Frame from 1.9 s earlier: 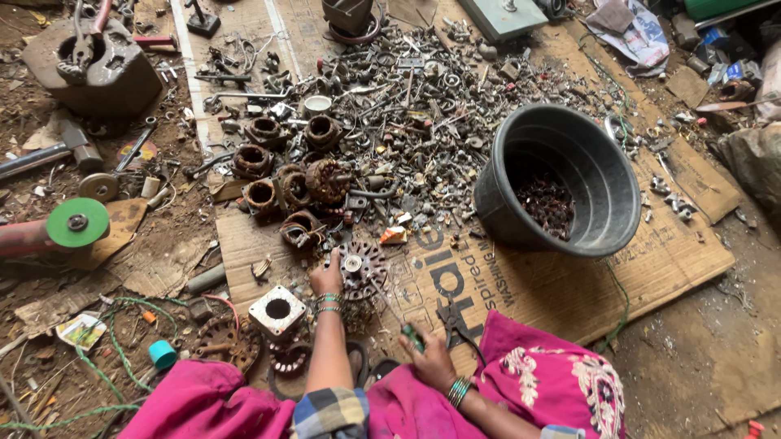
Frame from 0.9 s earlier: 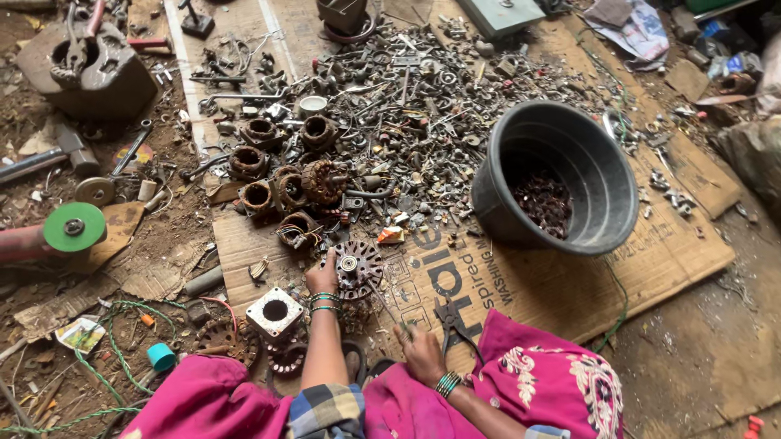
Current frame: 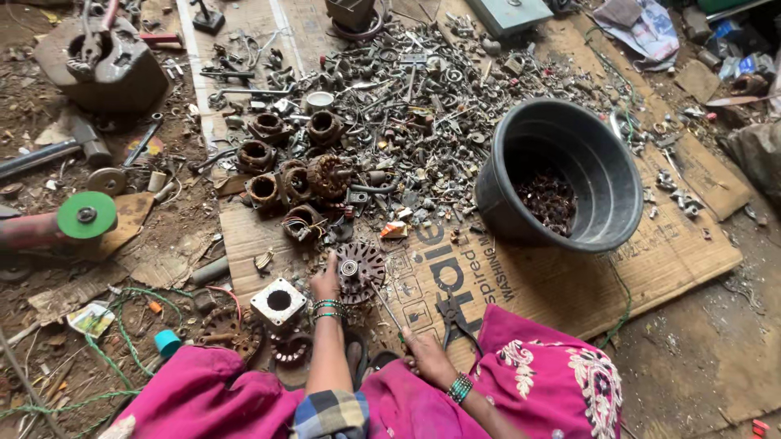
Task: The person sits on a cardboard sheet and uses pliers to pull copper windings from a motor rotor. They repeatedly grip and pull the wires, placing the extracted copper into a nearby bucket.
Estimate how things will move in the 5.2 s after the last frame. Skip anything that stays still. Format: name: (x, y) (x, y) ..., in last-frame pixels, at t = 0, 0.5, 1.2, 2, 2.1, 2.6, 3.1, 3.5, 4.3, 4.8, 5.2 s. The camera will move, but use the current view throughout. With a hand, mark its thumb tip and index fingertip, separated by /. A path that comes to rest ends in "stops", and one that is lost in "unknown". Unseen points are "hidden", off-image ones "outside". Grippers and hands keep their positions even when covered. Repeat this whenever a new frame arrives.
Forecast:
round slotted motor rotor: (358, 272) (353, 273) (365, 269) (353, 273) (352, 271) (375, 264) (358, 268) (357, 271) (368, 260) (365, 264) (370, 268)
green-handled screwdriver: (397, 322) (392, 323) (397, 317) (391, 324) (395, 322) (419, 303) (401, 317) (401, 319) (415, 311) (407, 310) (411, 319)
left hand: (335, 247)/(336, 276) (331, 244)/(336, 276) (340, 239)/(339, 261) (328, 252)/(333, 261) (326, 248)/(331, 258) (361, 234)/(350, 259) (332, 243)/(334, 273) (332, 245)/(337, 272) (346, 234)/(343, 263) (343, 236)/(337, 264) (353, 237)/(342, 259)
right hand: (404, 329)/(410, 355) (398, 337)/(400, 337) (409, 321)/(409, 342) (394, 333)/(399, 341) (398, 328)/(406, 326) (427, 318)/(441, 327) (403, 324)/(410, 334) (402, 326)/(409, 335) (420, 321)/(434, 328) (413, 320)/(422, 325) (415, 323)/(420, 334)

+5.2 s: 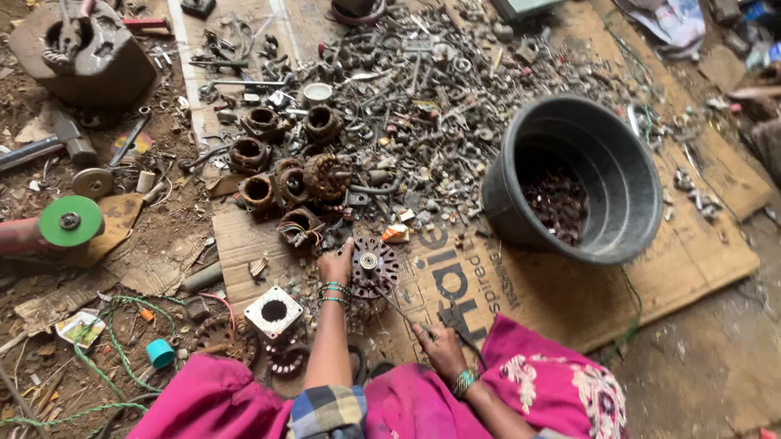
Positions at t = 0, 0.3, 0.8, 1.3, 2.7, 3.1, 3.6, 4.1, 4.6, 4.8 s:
green-handled screwdriver: (412, 323) (414, 322) (412, 317) (492, 298) (491, 307) stops
dark metal pliers: (455, 324) (455, 324) (455, 324) (455, 324) (418, 307) (419, 302) (411, 309) stops
right hand: (417, 327)/(421, 337) (423, 327)/(434, 349) (420, 322)/(424, 342) (492, 302)/(510, 301) (429, 302)/(434, 314) (432, 299)/(437, 310) (424, 314)/(420, 323) (417, 334)/(418, 318) (418, 335)/(414, 337) (419, 334)/(419, 336)

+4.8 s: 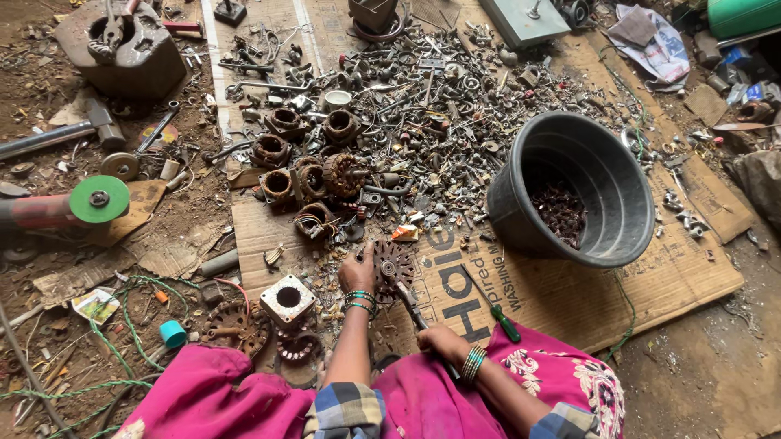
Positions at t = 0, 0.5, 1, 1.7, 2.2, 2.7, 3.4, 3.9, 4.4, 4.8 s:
round slotted motor rotor: (388, 271) (380, 267) (388, 273) (364, 280) (385, 278) (386, 269) (392, 271) (373, 266) (375, 265) (355, 267)
green-handled screwdriver: (493, 309) (493, 309) (493, 309) (493, 309) (493, 309) (493, 309) (493, 309) (491, 291) (424, 314) (396, 307)
dark metal pliers: (416, 315) (412, 307) (416, 316) (399, 336) (445, 270) (528, 244) (451, 331) stops
left hand: (372, 240)/(358, 255) (363, 237)/(350, 259) (377, 241)/(360, 246) (360, 240)/(357, 249) (370, 243)/(355, 261) (377, 238)/(361, 246) (385, 244)/(376, 242) (349, 244)/(342, 247) (351, 243)/(346, 245) (327, 252)/(331, 260)
right hand: (420, 337)/(420, 339) (420, 330)/(426, 312) (423, 349)/(416, 331) (411, 342)/(406, 328) (440, 294)/(427, 281) (533, 252)/(510, 251) (476, 318)/(485, 313) (490, 313)/(498, 307) (431, 337)/(429, 313) (400, 334)/(403, 314)

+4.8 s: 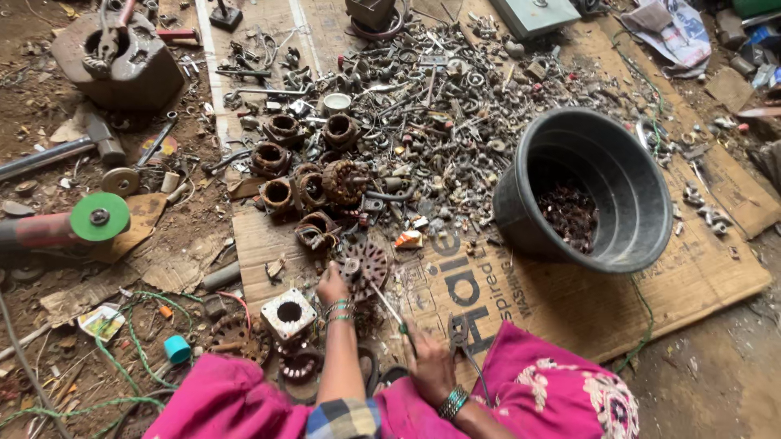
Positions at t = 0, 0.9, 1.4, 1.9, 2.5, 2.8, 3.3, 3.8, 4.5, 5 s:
round slotted motor rotor: (361, 271) (376, 269) (392, 268) (392, 268) (394, 269) (395, 271) (392, 272) (396, 272) (406, 276) (408, 281)
green-handled screwdriver: (399, 321) (511, 323) (483, 331) stops
dark metal pliers: (459, 340) (459, 340) (459, 340) (456, 307) (429, 317) (427, 314) (429, 312) (433, 321) (442, 326) (439, 331)
left hand: (333, 257)/(337, 264) (346, 252)/(343, 256) (367, 246)/(360, 246) (366, 245)/(361, 247) (365, 247)/(360, 249) (369, 252)/(367, 252) (365, 257)/(364, 257) (368, 255)/(367, 253) (388, 260)/(384, 256) (387, 258)/(385, 259)
right hand: (407, 342)/(410, 320) (507, 318)/(511, 303) (440, 350)/(459, 351) (465, 315)/(462, 321) (446, 312)/(453, 325) (446, 310)/(450, 324) (442, 316)/(450, 324) (448, 327)/(441, 320) (453, 319)/(456, 333) (445, 345)/(452, 353)

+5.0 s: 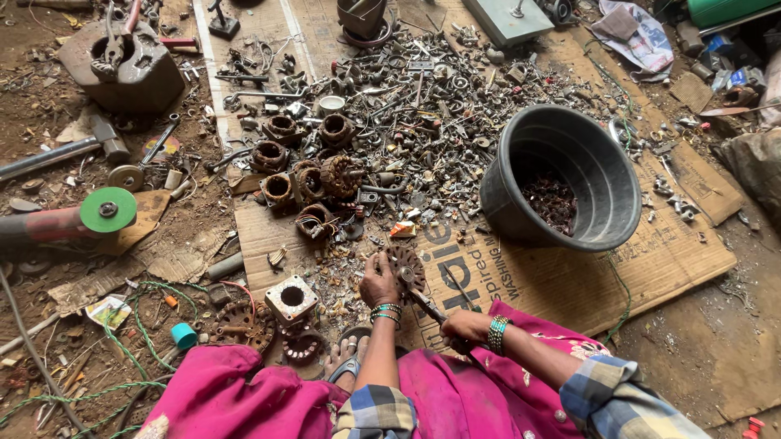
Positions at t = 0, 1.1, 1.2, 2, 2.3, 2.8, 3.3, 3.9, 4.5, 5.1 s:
round slotted motor rotor: (402, 273) (395, 269) (399, 271) (395, 269) (393, 270) (384, 271) (387, 266) (392, 264) (370, 269) (381, 268)
dark metal pliers: (433, 311) (424, 314) (429, 315) (416, 318) (405, 321) (405, 322) (409, 311) (418, 308) (396, 327) (410, 324)
left hand: (381, 252)/(379, 253) (377, 244)/(371, 247) (384, 245)/(378, 248) (378, 242)/(368, 244) (376, 241)/(368, 245) (360, 244)/(356, 250) (362, 242)/(358, 248) (369, 242)/(362, 246) (341, 249)/(336, 257) (358, 246)/(352, 254)
right hand: (439, 332)/(445, 340) (431, 334)/(432, 338) (435, 335)/(437, 341) (417, 340)/(419, 338) (404, 347)/(408, 340) (408, 340)/(415, 331) (413, 337)/(423, 321) (422, 329)/(431, 317) (399, 346)/(397, 347) (419, 349)/(414, 340)

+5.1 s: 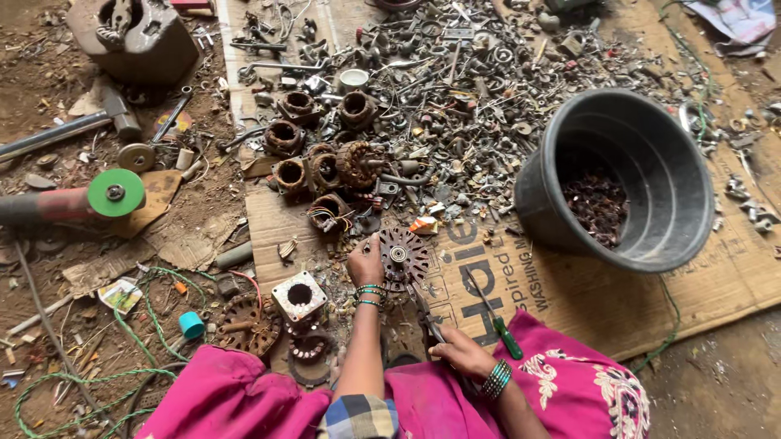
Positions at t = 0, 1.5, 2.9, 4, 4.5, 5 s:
round slotted motor rotor: (400, 259) (400, 261) (414, 258) (427, 257) (422, 259) (417, 265)
dark metal pliers: (427, 322) (413, 313) (432, 313) (450, 292) (444, 302) (437, 315)
left hand: (377, 234)/(371, 241) (382, 227)/(378, 231) (390, 230)/(385, 231) (420, 245)/(402, 252) (414, 236)/(405, 252) (411, 236)/(391, 241)
right hand: (434, 350)/(430, 338) (415, 344)/(409, 339) (427, 337)/(423, 327) (445, 309)/(458, 304) (437, 323)/(439, 325) (432, 339)/(435, 333)

